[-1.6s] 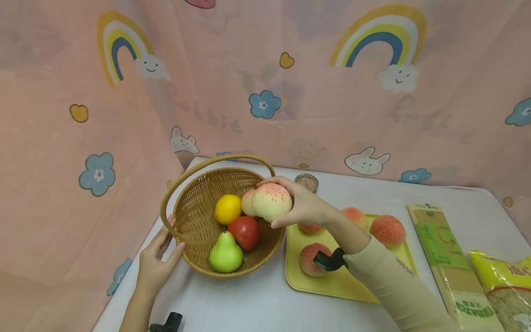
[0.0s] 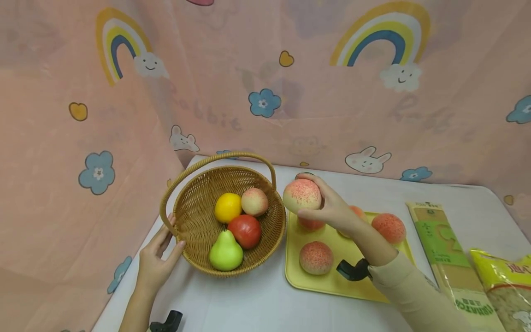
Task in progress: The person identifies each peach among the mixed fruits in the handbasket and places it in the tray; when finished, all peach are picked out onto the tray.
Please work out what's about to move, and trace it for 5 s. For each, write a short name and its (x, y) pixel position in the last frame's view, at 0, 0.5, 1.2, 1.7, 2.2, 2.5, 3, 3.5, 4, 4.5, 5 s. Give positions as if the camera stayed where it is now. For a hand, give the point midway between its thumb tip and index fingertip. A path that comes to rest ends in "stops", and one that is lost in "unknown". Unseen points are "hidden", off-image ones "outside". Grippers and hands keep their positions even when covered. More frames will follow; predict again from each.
cream and pink speckled peach: (302, 196) (329, 210) (361, 252) (357, 253) (358, 258) (359, 259) (348, 265) stops
right hand: (304, 193) (330, 210) (360, 254) (356, 257) (356, 258) (358, 253) (353, 229) (304, 202) (252, 184) (248, 187) (250, 192)

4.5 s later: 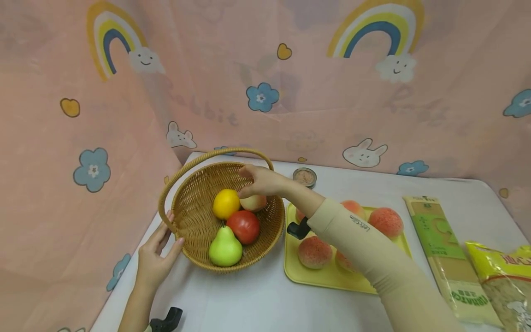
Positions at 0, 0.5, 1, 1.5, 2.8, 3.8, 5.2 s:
pink and yellow peach: (253, 199) (252, 199) (252, 200) (251, 201) (249, 205) (259, 202) (395, 259)
right hand: (246, 183) (249, 189) (251, 190) (253, 193) (254, 204) (266, 201) (400, 254)

